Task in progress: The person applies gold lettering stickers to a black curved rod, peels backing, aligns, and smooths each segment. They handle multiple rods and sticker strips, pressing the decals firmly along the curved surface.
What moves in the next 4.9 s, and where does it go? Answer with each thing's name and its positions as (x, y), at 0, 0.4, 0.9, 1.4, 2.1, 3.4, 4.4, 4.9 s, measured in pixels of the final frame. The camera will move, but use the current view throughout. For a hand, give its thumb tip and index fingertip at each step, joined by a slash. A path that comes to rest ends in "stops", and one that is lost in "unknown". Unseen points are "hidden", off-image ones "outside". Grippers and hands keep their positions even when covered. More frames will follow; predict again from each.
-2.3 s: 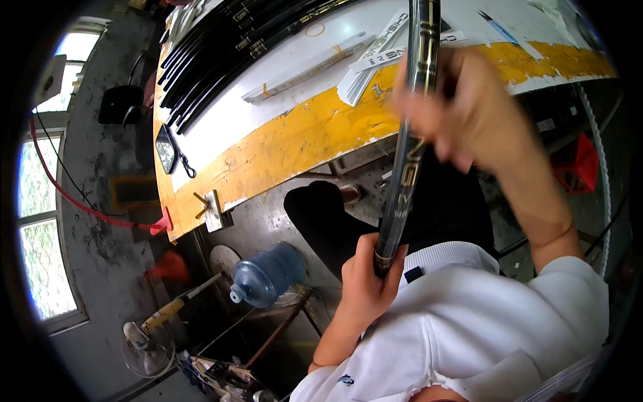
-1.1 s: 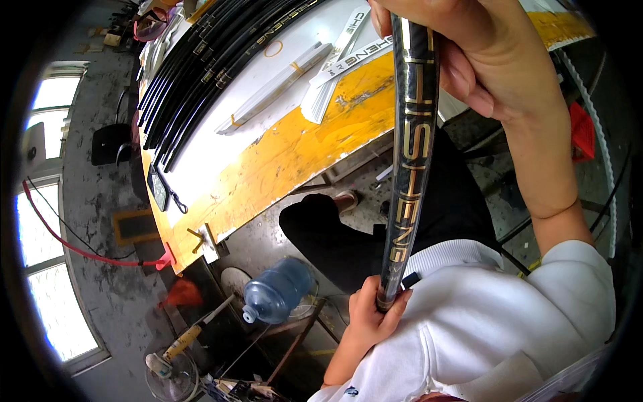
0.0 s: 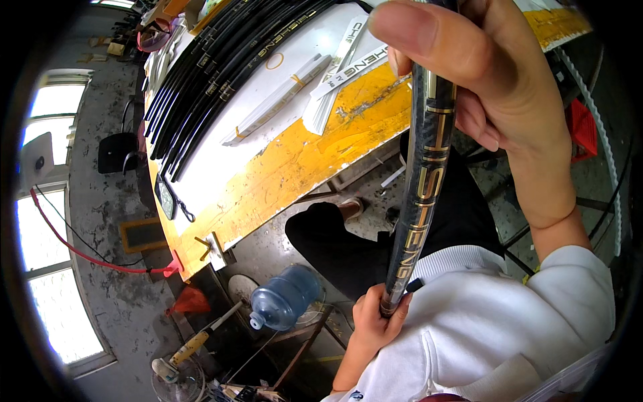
black rod with gold lettering: (432, 126) (431, 114) (410, 122) (398, 132) (402, 151) (456, 135) (513, 179) (607, 154)
left hand: (403, 296)/(391, 294) (406, 293)/(389, 291) (402, 284)/(386, 282) (403, 272)/(386, 256) (410, 288)/(394, 277) (405, 298)/(386, 297) (409, 311)/(405, 301) (453, 300)/(452, 254)
right hand: outside/(451, 67) outside/(430, 71) (360, 35)/(394, 77) (364, 266)/(385, 250) (363, 297)/(386, 266) (419, 5)/(431, 52) (480, 115)/(477, 110) (563, 159)/(557, 168)

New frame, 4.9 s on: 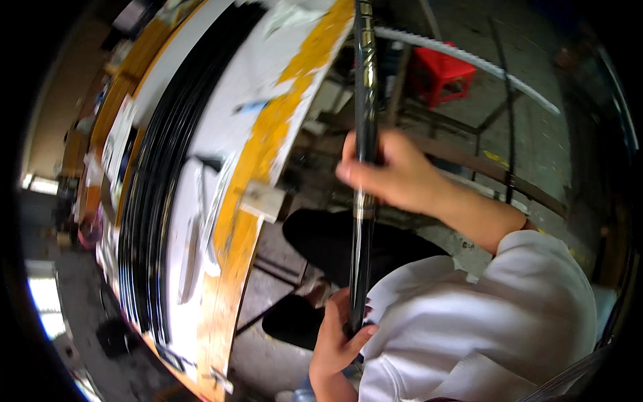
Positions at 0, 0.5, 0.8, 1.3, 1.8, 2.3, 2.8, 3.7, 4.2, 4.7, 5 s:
black rod with gold lettering: (366, 126) (513, 140) (511, 134) (510, 121) (495, 91) (465, 102) stops
black rod with gold lettering: hidden hidden hidden hidden hidden (152, 235) (158, 220) (203, 277) (231, 302) (235, 296) (224, 303)
left hand: (376, 324)/(351, 294) (387, 286)/(374, 263) (410, 296)/(404, 266) outside outside (256, 338)/(255, 331) (156, 263)/(144, 257) (189, 346)/(178, 346) (220, 356)/(210, 354) (223, 359)/(211, 354) (221, 367)/(209, 363)
right hand: (342, 174)/(355, 179) (487, 126)/(499, 121) (496, 134)/(504, 124) (501, 140)/(516, 123) (478, 115)/(483, 96) (309, 182)/(297, 185) (291, 192)/(271, 200) (232, 162)/(195, 165) (251, 225)/(231, 231) (239, 233)/(226, 228) (215, 198)/(208, 190)

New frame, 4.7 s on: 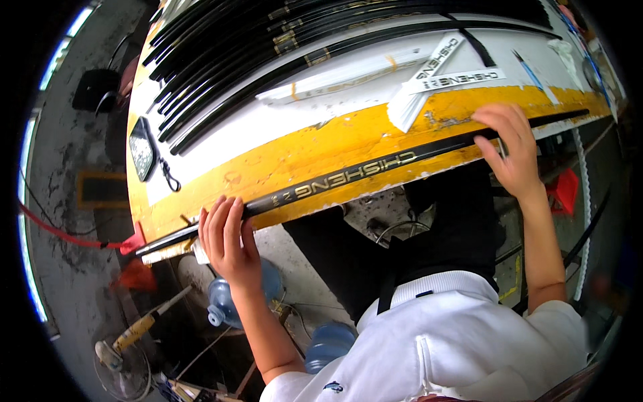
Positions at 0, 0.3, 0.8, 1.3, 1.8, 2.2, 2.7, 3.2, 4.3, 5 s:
gold lettering sticker strip: (457, 79) (457, 79) (447, 76) (442, 70) (444, 231) (413, 275) (407, 268) (391, 277) (390, 292) (354, 291)
left hand: (244, 218)/(238, 201) (239, 234)/(228, 215) (301, 280)/(304, 272) (433, 280)/(436, 254) (431, 245)/(440, 174) (474, 237)/(465, 176) (468, 234)/(461, 182) (452, 241)/(445, 193) (454, 247)/(443, 231) (443, 243)/(437, 246)
right hand: (481, 135)/(482, 118) (473, 79)/(474, 65) (472, 78)/(480, 73) (492, 85)/(487, 82) (522, 201)/(517, 186) (497, 210)/(504, 186) (487, 207)/(488, 181) (480, 228)/(481, 208) (471, 233)/(482, 226) (452, 254)/(456, 247)

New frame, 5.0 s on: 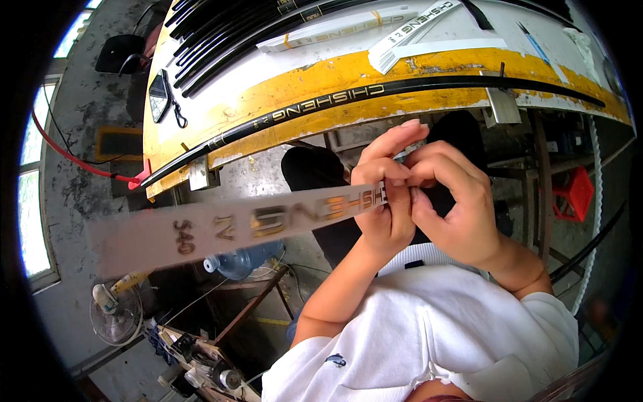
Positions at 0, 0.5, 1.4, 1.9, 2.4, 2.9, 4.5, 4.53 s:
gold lettering sticker strip: (311, 213) (288, 208) (368, 196) (383, 187) (374, 180) (362, 192) (305, 121) (306, 121)
left hand: (402, 169)/(395, 171) (367, 171)/(358, 167) (309, 194)/(306, 173) (278, 188)/(279, 166) (291, 191)/(290, 198) (294, 209)/(286, 211) (255, 139)/(247, 146) (256, 138)/(248, 145)
right hand: (418, 191)/(421, 181) (403, 190)/(404, 183) (463, 168)/(455, 176) (500, 140)/(489, 162) (491, 128)/(483, 146) (462, 154)/(468, 130) (398, 97)/(391, 72) (399, 97)/(393, 72)

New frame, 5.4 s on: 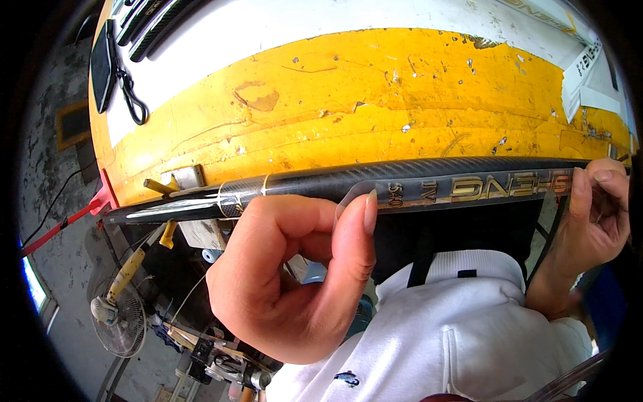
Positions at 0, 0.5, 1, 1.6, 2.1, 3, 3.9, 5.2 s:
gold lettering sticker strip: (477, 188) (476, 191) (475, 191) (492, 188) (498, 186) (498, 185) (496, 186) (479, 189)
left hand: (366, 199)/(338, 233) (363, 205)/(338, 232) (358, 214)/(333, 228) (339, 195)/(323, 238) (324, 193)/(310, 242) (311, 191)/(303, 226) (308, 192)/(301, 226) (359, 202)/(332, 224)
right hand: (579, 175)/(596, 171) (579, 175)/(595, 169) (574, 175)/(594, 173) (564, 182)/(592, 174) (556, 183)/(589, 171) (549, 180)/(581, 174) (545, 183)/(580, 178) (577, 183)/(596, 181)

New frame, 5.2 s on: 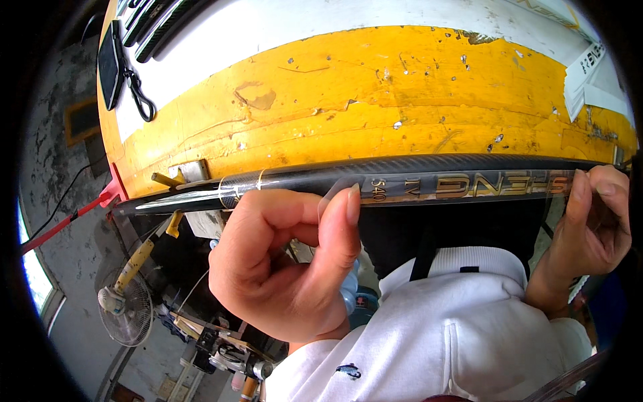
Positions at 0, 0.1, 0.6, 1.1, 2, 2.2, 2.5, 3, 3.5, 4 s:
gold lettering sticker strip: (472, 185) (472, 185) (474, 185) (470, 186) (496, 185) (492, 182) (488, 183) (486, 183) (483, 181) (479, 179)
left hand: (351, 194)/(324, 215) (351, 194)/(324, 215) (354, 195)/(327, 216) (349, 194)/(324, 217) (313, 180)/(299, 231) (305, 180)/(300, 222) (299, 182)/(297, 222) (301, 183)/(297, 220) (296, 182)/(291, 213) (290, 178)/(289, 213)
right hand: (580, 184)/(598, 182) (578, 183)/(597, 182) (579, 181)/(598, 179) (578, 180)/(600, 176) (557, 180)/(591, 174) (550, 182)/(580, 174) (544, 181)/(582, 180) (544, 182)/(582, 184) (540, 179)/(584, 187) (540, 174)/(576, 181)

